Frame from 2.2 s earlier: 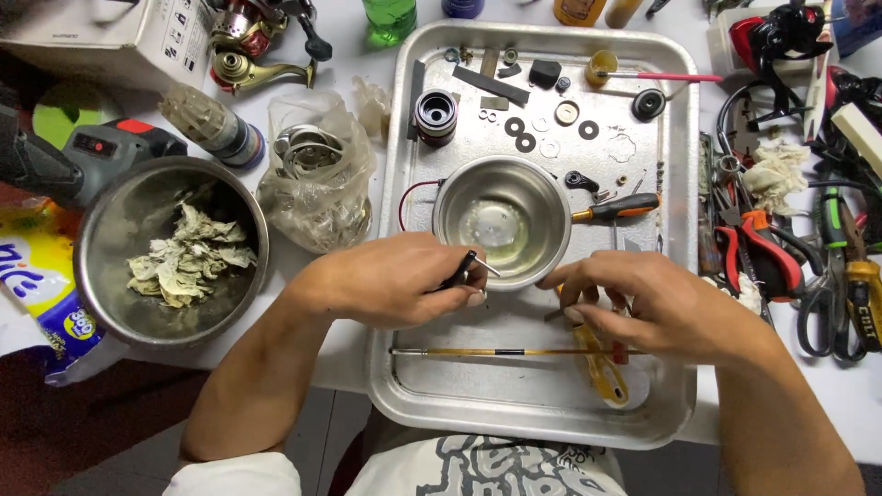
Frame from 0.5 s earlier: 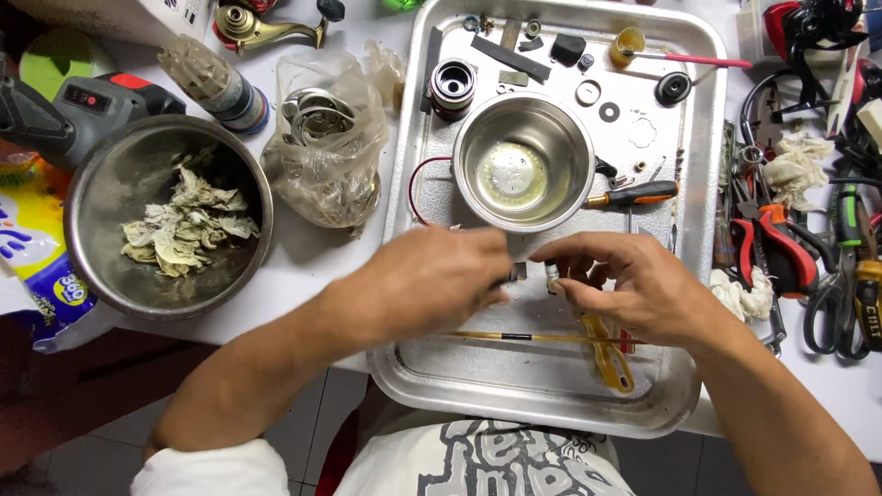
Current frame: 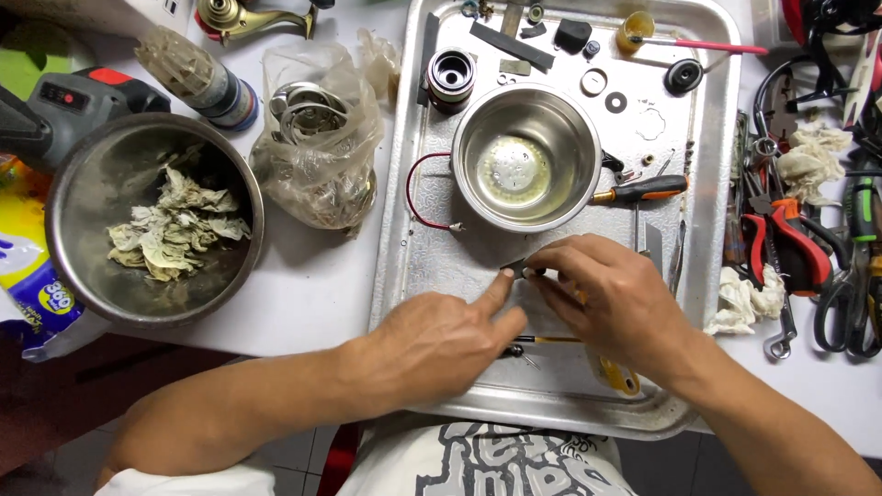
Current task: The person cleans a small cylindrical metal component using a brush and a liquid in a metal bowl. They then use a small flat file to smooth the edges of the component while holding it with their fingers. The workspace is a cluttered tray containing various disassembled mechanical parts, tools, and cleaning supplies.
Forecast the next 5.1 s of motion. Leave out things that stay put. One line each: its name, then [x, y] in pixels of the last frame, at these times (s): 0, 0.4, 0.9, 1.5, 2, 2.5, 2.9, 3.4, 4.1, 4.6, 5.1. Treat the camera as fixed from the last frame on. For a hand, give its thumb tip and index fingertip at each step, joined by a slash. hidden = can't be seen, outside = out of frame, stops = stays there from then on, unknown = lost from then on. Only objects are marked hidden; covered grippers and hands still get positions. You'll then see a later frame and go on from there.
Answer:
black reel handle with metal shaft: [513, 351] [529, 362] [542, 356] [542, 361] stops
small gray sandpaper piece with yellow backing: [514, 269] [520, 274] [532, 262] [534, 261] stops
left hand: [478, 329]/[492, 328] [493, 342]/[510, 336] [521, 334]/[524, 327] [517, 335]/[524, 328] stops
right hand: [533, 284]/[534, 265] [536, 274]/[527, 257] [543, 270]/[541, 252] [548, 260]/[551, 247] [541, 274]/[542, 251] [540, 271]/[544, 251] [538, 274]/[544, 253] [549, 256]/[556, 245] [543, 272]/[548, 254] [543, 275]/[549, 254] [552, 262]/[556, 243]

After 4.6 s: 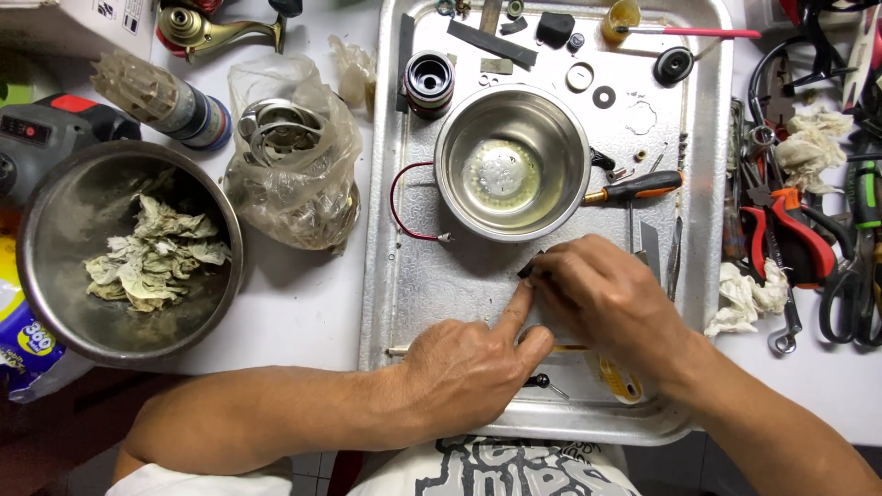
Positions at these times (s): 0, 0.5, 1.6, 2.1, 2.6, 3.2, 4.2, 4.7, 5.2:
black reel handle with metal shaft: [539, 380] [539, 380] [539, 382] [539, 383] [539, 381] [540, 381] [539, 381] [532, 356] [485, 321]
small white cylindrical part with black end: hidden hidden hidden hidden hidden hidden hidden [594, 265] [577, 306]
small gray sandpaper piece with yellow backing: [528, 269] [530, 268] [525, 272] [526, 273] [525, 272] [526, 271] [529, 270] [542, 278] [554, 278]
left hand: [507, 351]/[519, 347] [508, 349]/[520, 347] [507, 353]/[520, 347] [508, 354]/[521, 348] [509, 353]/[521, 347] [511, 352]/[521, 347] [508, 353]/[521, 347] [526, 367]/[536, 323] [567, 330]/[562, 302]
right hand: [535, 284]/[539, 263] [543, 271]/[546, 252] [535, 284]/[533, 255] [534, 282]/[534, 256] [534, 282]/[534, 251] [539, 280]/[536, 248] [542, 284]/[543, 260] [606, 271]/[588, 245] [590, 310]/[580, 291]

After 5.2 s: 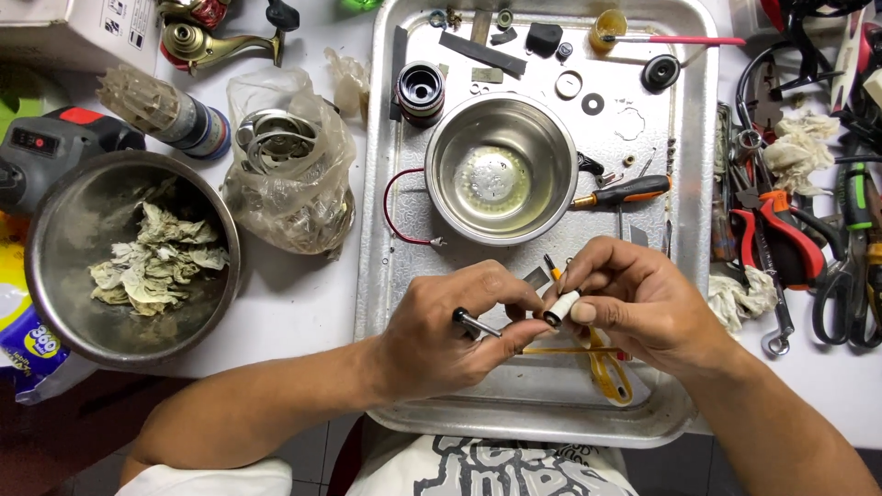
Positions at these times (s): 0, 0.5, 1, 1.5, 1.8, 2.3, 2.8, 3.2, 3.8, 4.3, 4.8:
black reel handle with metal shaft: [469, 322] [464, 339] [471, 336] [472, 328] [468, 328] [469, 324] [469, 320] [472, 316] [490, 316] [699, 303] [571, 287]
small white cylindrical part with black end: [561, 309] [561, 324] [562, 326] [572, 343] [563, 340] [559, 331] [558, 327] [548, 330] [543, 325] [539, 322] [539, 304]
left hand: [548, 331]/[542, 304] [547, 337]/[545, 314] [554, 349]/[546, 317] [549, 357]/[556, 347] [547, 357]/[552, 347] [551, 353]/[552, 347] [549, 337]/[555, 340] [552, 337]/[560, 314] [550, 359]/[556, 341] [548, 342]/[547, 314] [542, 324]/[547, 294]
right hand: [573, 312]/[564, 294] [587, 333]/[590, 314] [580, 337]/[580, 320] [588, 343]/[578, 325] [575, 338]/[563, 330] [572, 345]/[562, 341] [568, 342]/[554, 345] [559, 340]/[546, 342] [508, 324]/[488, 301] [711, 333]/[713, 275] [581, 283]/[574, 265]

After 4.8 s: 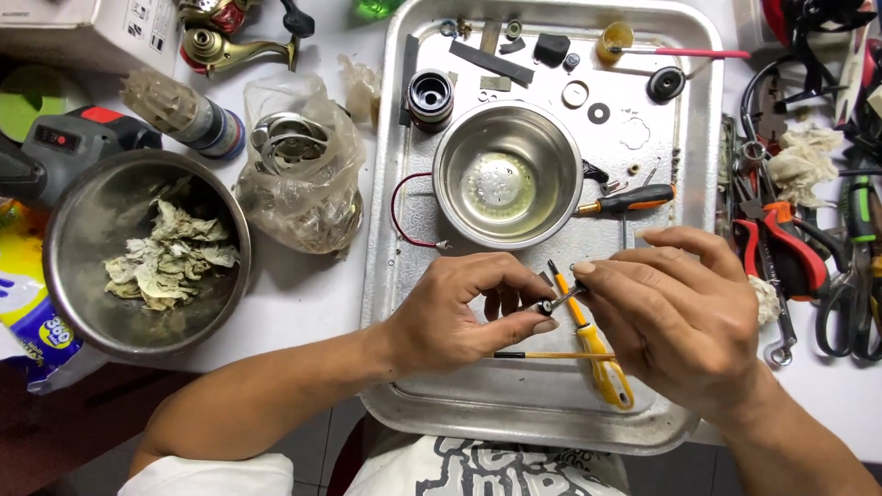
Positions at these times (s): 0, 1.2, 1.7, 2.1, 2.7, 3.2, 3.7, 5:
black reel handle with metal shaft: [576, 291] [565, 302] [583, 307] [591, 309] [606, 303] [590, 306] [584, 310] [577, 303]
small white cylindrical part with black end: [544, 307] [541, 306] [540, 309] [543, 312] [544, 306] [500, 306] hidden hidden
left hand: [547, 326]/[552, 298] [550, 318]/[551, 296] [550, 324]/[551, 299] [552, 331]/[549, 304] [549, 323]/[549, 300] [545, 343]/[535, 287] [543, 318]/[538, 303] [532, 321]/[537, 316]
right hand: [586, 287]/[580, 269] [575, 306]/[565, 291] [561, 319]/[561, 304] [563, 318]/[563, 308] [576, 307]/[576, 300] [569, 313]/[554, 313] [564, 313]/[547, 313] [599, 295]/[599, 266]

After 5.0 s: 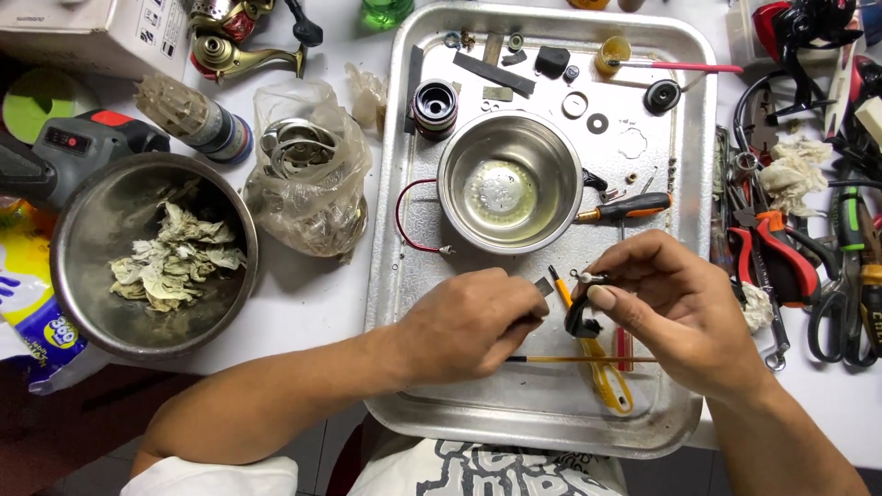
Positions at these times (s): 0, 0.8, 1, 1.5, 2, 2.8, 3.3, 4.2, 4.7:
black reel handle with metal shaft: [577, 306] [550, 322] [548, 322] [551, 319] [547, 324] [545, 339] [545, 344] [538, 302] [526, 301]
small gray sandpaper piece with yellow backing: [542, 287] [542, 287] [542, 287] [542, 287] [542, 287] [542, 287] [542, 287] [556, 292] [564, 294]
left hand: [533, 324]/[538, 319] [512, 305]/[520, 311] [515, 339]/[533, 307] [550, 346]/[553, 286] [548, 348]/[558, 328] [550, 354]/[543, 332] [548, 350]/[543, 333] [534, 310]/[548, 297] [530, 319]/[541, 296]
right hand: [599, 298]/[599, 270] [577, 318]/[559, 293] [576, 317]/[561, 294] [563, 323]/[543, 302] [562, 339]/[551, 310] [573, 354]/[551, 323] [569, 352]/[548, 326] [553, 300]/[547, 282] [576, 309]/[584, 274]

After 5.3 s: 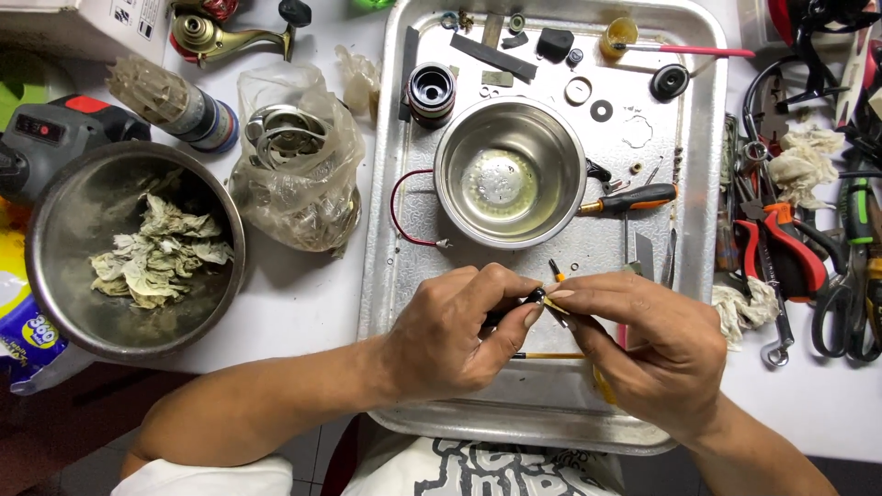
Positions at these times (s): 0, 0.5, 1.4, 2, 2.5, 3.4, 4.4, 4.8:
black reel handle with metal shaft: [515, 304] [516, 304] [519, 309] [519, 311] [515, 311] [516, 321] [509, 332] [510, 336]
small gray sandpaper piece with yellow backing: [554, 302] [550, 305] [559, 307] [566, 307] [552, 306] [548, 320] [548, 328] [545, 332]
left hand: [532, 313]/[533, 290] [533, 312]/[537, 292] [544, 319]/[547, 309] [543, 322]/[547, 313] [539, 320]/[538, 314] [538, 327]/[548, 319] [549, 342]/[547, 326] [545, 347]/[553, 329]
right hand: [567, 311]/[562, 299] [564, 316]/[561, 301] [567, 317]/[563, 295] [567, 309]/[570, 298] [577, 331]/[549, 295] [589, 331]/[544, 315] [581, 336]/[561, 318] [575, 341]/[555, 326]

